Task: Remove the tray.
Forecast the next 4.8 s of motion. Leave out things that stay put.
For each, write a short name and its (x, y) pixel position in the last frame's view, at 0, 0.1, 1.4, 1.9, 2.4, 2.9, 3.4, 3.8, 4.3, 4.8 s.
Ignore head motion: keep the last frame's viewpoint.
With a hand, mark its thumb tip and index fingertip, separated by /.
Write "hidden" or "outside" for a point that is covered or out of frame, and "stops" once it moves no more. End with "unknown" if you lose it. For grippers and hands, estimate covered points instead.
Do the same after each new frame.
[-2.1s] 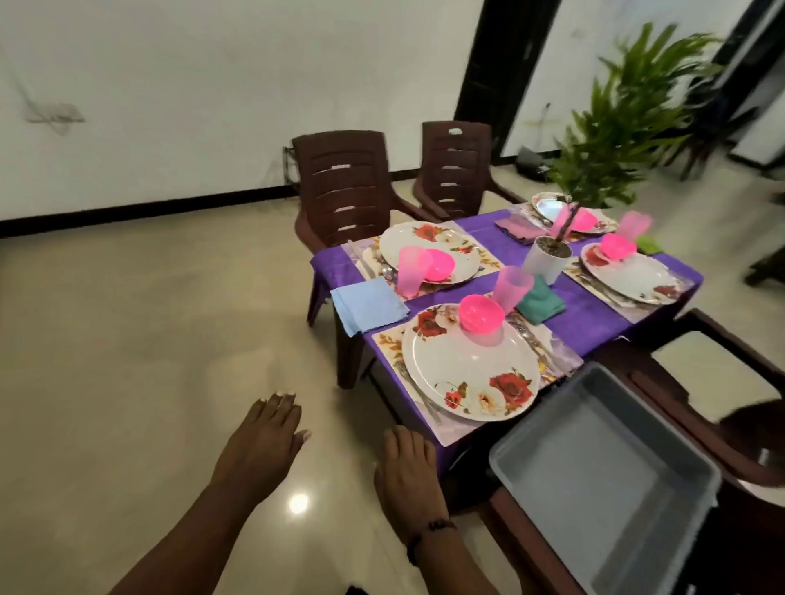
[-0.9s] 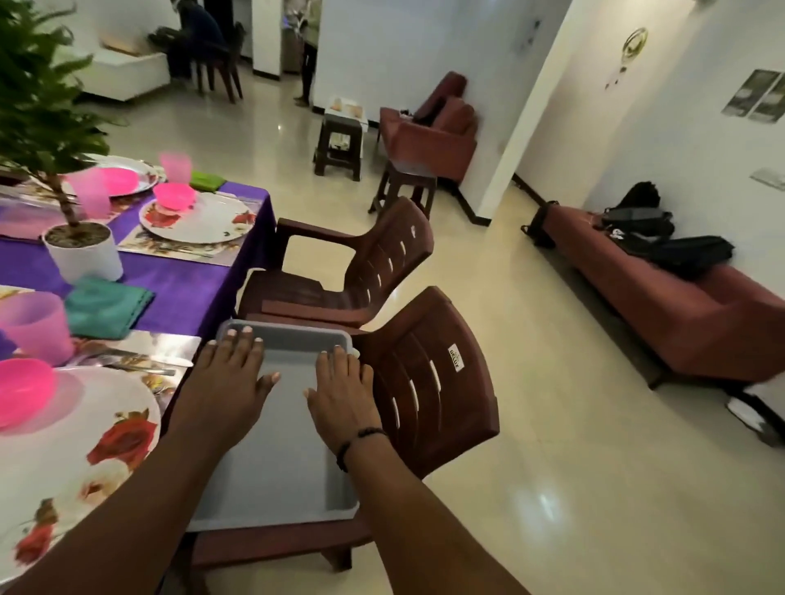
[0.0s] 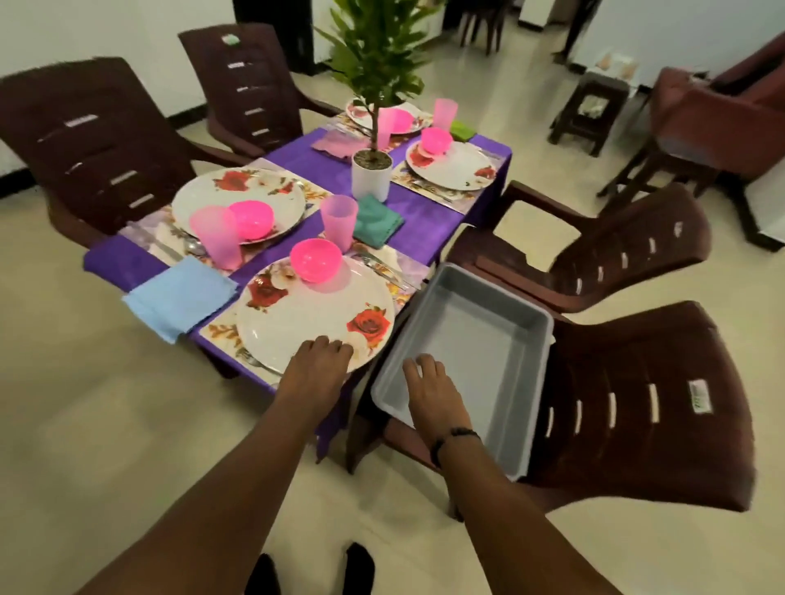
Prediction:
left hand: (316, 395)/(329, 373) (300, 398)/(313, 370) outside outside outside outside outside outside outside outside
right hand: (432, 410)/(413, 378) (414, 412)/(396, 380) (125, 459)/(105, 457) (12, 445)/outside outside outside outside outside outside outside

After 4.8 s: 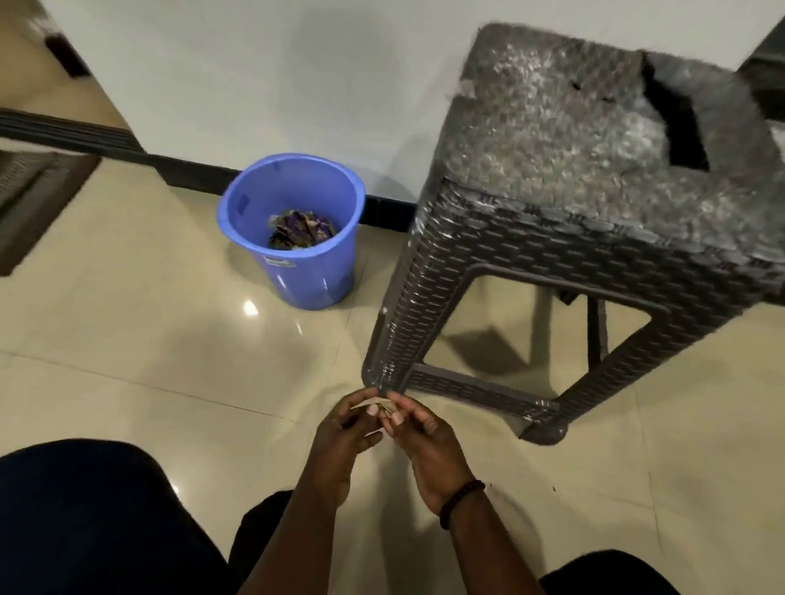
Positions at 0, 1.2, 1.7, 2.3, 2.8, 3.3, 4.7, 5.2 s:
small dried leaf scrap: (384, 409) outside hidden hidden hidden hidden hidden hidden
left hand: (377, 410)/(380, 391) outside outside/(67, 93) unknown
right hand: (389, 417)/(386, 397) outside (281, 143)/(330, 91) unknown

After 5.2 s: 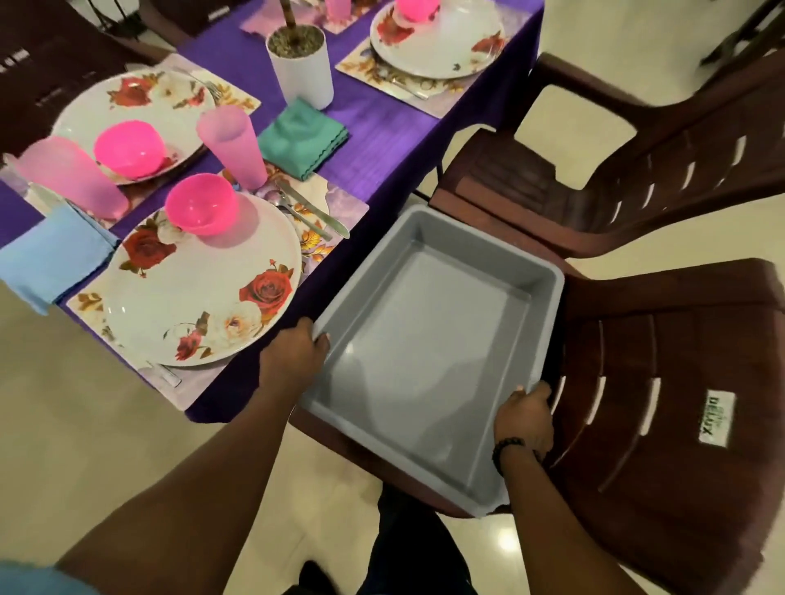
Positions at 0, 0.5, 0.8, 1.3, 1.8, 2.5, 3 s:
gray plastic tray: (429, 350) (409, 560) outside outside outside outside outside
left hand: (324, 332)/(308, 340) (273, 480)/(248, 489) outside outside outside outside outside
right hand: (525, 391)/(539, 391) (563, 578)/(573, 580) outside outside outside outside outside

